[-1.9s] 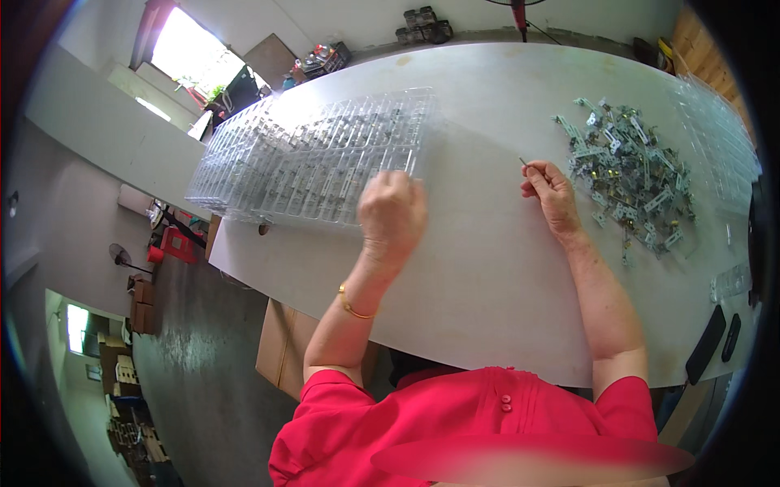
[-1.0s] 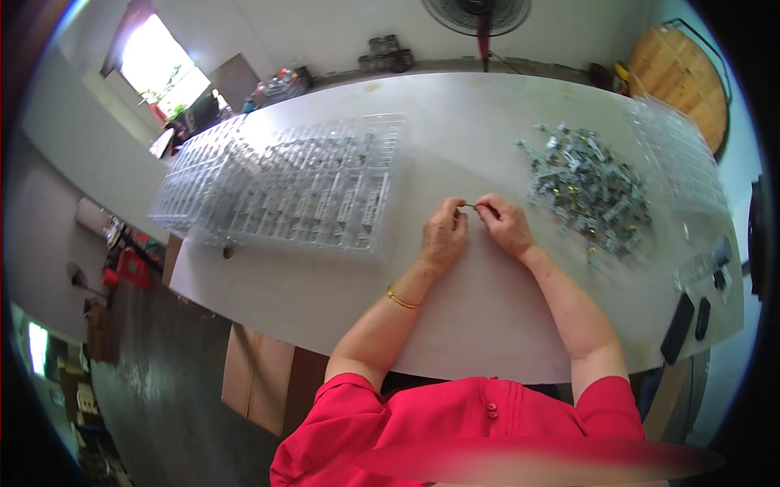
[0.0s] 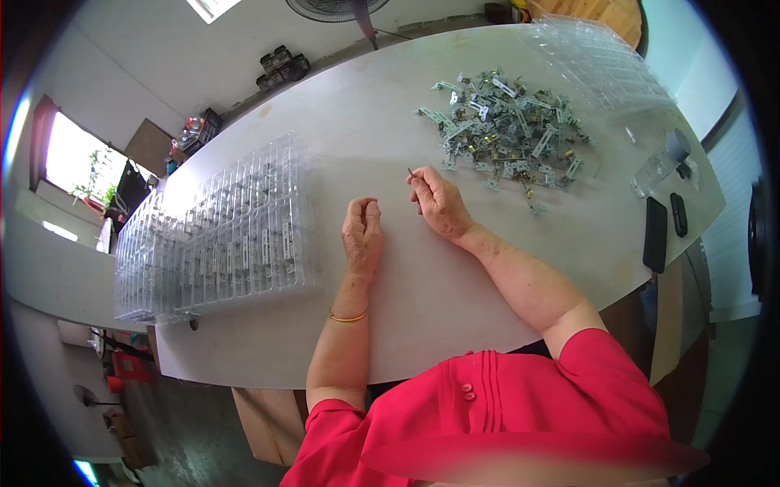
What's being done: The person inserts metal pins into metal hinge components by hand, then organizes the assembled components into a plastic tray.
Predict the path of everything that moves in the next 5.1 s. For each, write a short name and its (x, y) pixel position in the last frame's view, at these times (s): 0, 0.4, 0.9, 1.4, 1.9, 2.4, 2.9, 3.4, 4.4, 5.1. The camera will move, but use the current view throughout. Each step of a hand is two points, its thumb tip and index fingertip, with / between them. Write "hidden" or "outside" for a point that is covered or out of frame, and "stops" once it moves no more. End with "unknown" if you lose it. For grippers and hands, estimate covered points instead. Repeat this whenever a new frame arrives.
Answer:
thin metal pin: (411, 173) (428, 161) (424, 162) (422, 163) (411, 169) (403, 182) (404, 187) stops
metal hinge component: (431, 116) (431, 116) (433, 120) (415, 145) (386, 180) (379, 189) (389, 197) (393, 199) (383, 194) (394, 197)
left hand: (373, 206)/(375, 206) (387, 176)/(387, 169) (409, 130)/(423, 107) (398, 152)/(399, 145) (383, 193)/(391, 189) (377, 205)/(386, 191) stops
right hand: (411, 183)/(411, 185) (427, 170)/(421, 176) (424, 171)/(417, 177) (422, 170)/(417, 177) (416, 178)/(413, 185) (409, 189)/(407, 193) stops

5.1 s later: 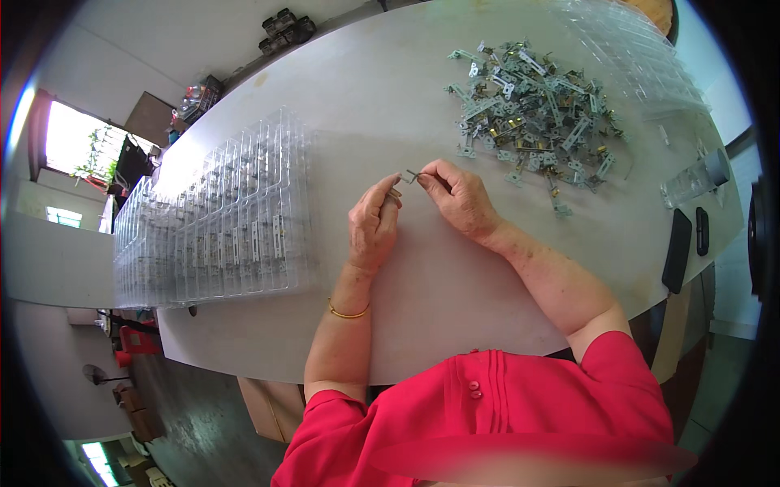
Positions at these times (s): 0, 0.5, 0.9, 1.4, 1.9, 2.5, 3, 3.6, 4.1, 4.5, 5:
thin metal pin: (413, 174) (409, 174) (419, 172) (413, 179) (429, 151) (415, 169) (403, 184) (403, 178) (424, 159) (408, 175) (408, 178)
metal hinge component: (401, 183) (402, 189) (407, 197) (396, 191) (402, 181) (381, 185) (389, 187) (397, 190) (411, 189) (388, 181) (394, 187)
left hand: (385, 196)/(394, 174) (391, 202)/(396, 186) (399, 206)/(406, 191) (393, 201)/(398, 188) (381, 187)/(392, 170) (373, 183)/(394, 190) (382, 187)/(395, 202) (401, 191)/(399, 203) (409, 192)/(403, 204) (380, 181)/(394, 198) (390, 185)/(399, 205)
right hand: (422, 180)/(426, 179) (430, 177)/(417, 180) (427, 174)/(422, 180) (423, 182)/(420, 182) (435, 160)/(428, 162) (420, 178)/(419, 182) (413, 191)/(413, 192) (417, 188)/(412, 183) (429, 169)/(426, 168) (416, 184)/(415, 185) (417, 184)/(416, 186)

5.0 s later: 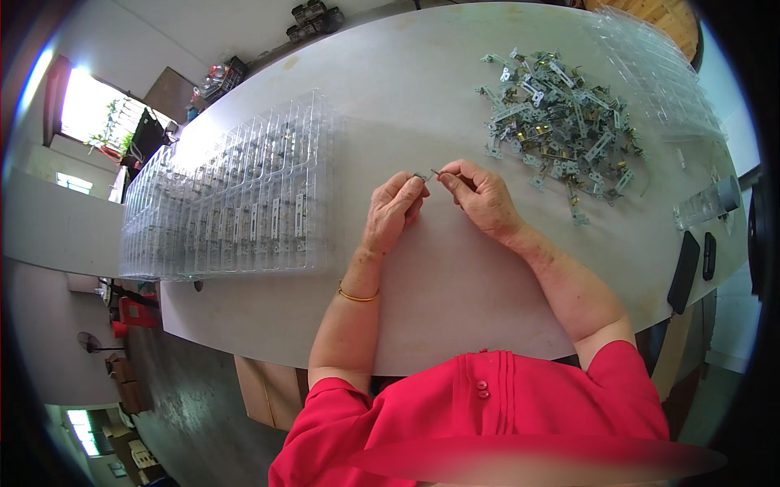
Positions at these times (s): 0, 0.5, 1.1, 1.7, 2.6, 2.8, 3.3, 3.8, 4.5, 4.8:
thin metal pin: (435, 172) (432, 172) (435, 171) (448, 156) (435, 177) (436, 174) (437, 175) (442, 167) (445, 159) (439, 162)
metal hinge component: (420, 179) (438, 188) (429, 188) (441, 181) (431, 173) (431, 172) (419, 172) (419, 174) (367, 134) (291, 125)
left hand: (417, 177)/(423, 197) (438, 192)/(425, 206) (437, 190)/(421, 201) (436, 194)/(441, 195) (429, 189)/(420, 164) (429, 190)/(417, 164) (420, 186)/(411, 181) (422, 184)/(413, 183) (369, 149)/(364, 153) (289, 126)/(285, 133)
right hand: (443, 179)/(442, 181) (448, 173)/(439, 181) (444, 176)/(438, 180) (456, 160)/(450, 163) (446, 185)/(447, 181) (448, 182)/(449, 179) (448, 181)/(451, 180) (453, 173)/(454, 176) (455, 166)/(453, 172) (449, 168)/(447, 174)

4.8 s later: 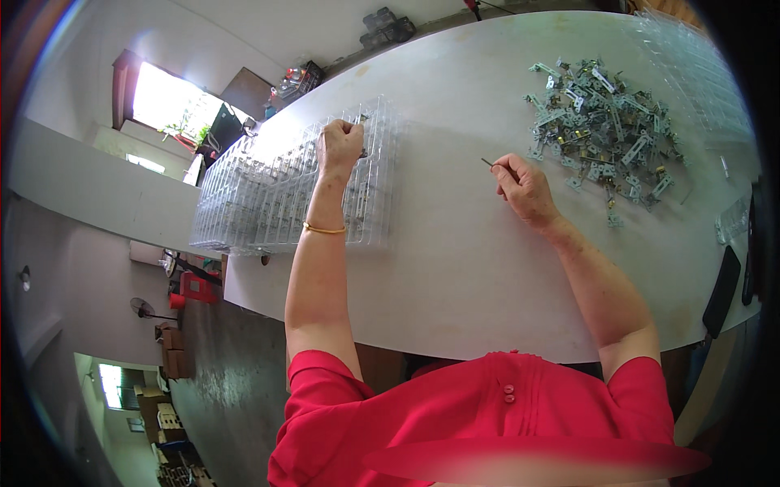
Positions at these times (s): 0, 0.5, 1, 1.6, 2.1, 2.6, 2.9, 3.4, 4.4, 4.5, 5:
left hand: (359, 127)/(356, 132) (366, 125)/(362, 129) (374, 115)/(366, 114) (619, 393)/(667, 352) (633, 398)/(666, 362) (634, 374)/(646, 346) (625, 331)/(627, 308) (479, 429)/(495, 417) (527, 410)/(530, 357) (531, 404)/(531, 352) (465, 191)/(469, 178)

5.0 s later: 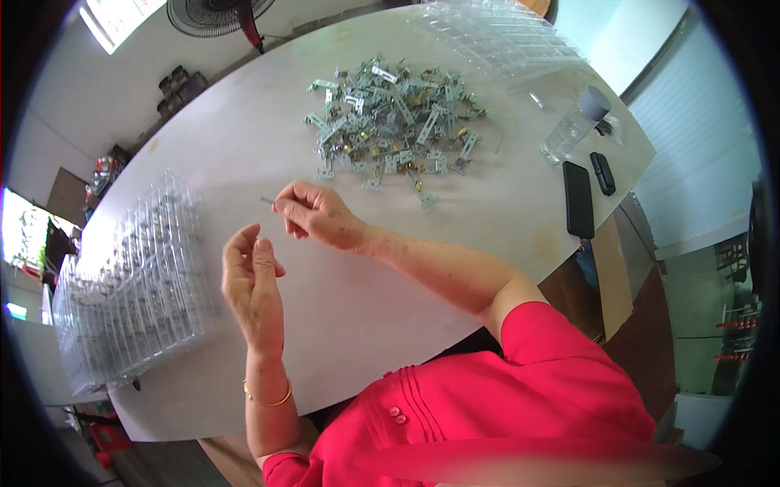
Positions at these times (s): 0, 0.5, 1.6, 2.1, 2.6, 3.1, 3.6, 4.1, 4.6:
clear plastic tray: (500, 37) (500, 37) (494, 26) outside (103, 167) (110, 315) (124, 322) (127, 316) (125, 313)
left hand: (261, 243)/(262, 226) (261, 227)/(276, 217) (290, 239)/(301, 244) (303, 222)/(314, 228) (312, 208)/(320, 214) (317, 190)/(326, 175) (325, 195)/(331, 185) (323, 217)/(328, 210) (328, 197)/(329, 191)
right hand: (284, 204)/(282, 212) (275, 230)/(278, 239) (508, 57)/(514, 52) (468, 3)/(477, 6) (199, 142)/(193, 133) (173, 302)/(161, 302) (181, 317)/(170, 316) (191, 321)/(176, 316) (192, 330)/(175, 326)

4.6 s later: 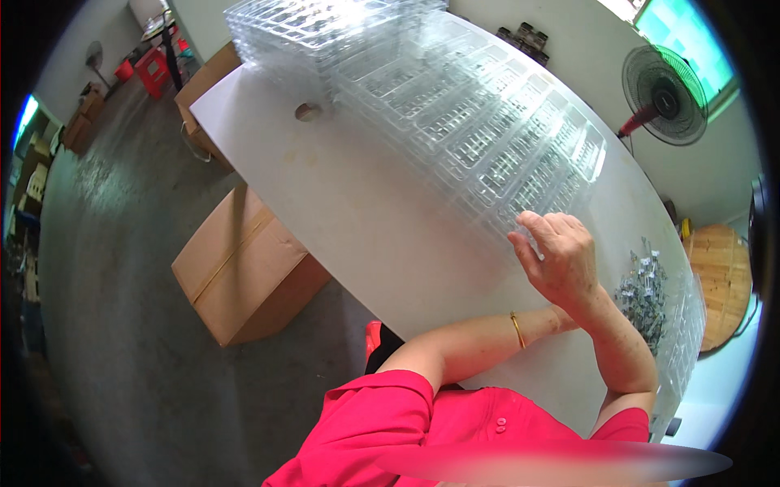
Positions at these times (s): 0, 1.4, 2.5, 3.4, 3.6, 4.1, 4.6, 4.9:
clear plastic tray: (485, 119) (533, 141) stops
left hand: (595, 296)/(596, 294) (582, 297)/(577, 304) unknown
right hand: (519, 239)/(526, 220) (481, 362)/(478, 354) (476, 365)/(473, 353) (486, 365)/(477, 352) (486, 360)/(478, 347) (563, 299)/(575, 284) (577, 300)/(589, 291) (578, 296)/(586, 292)

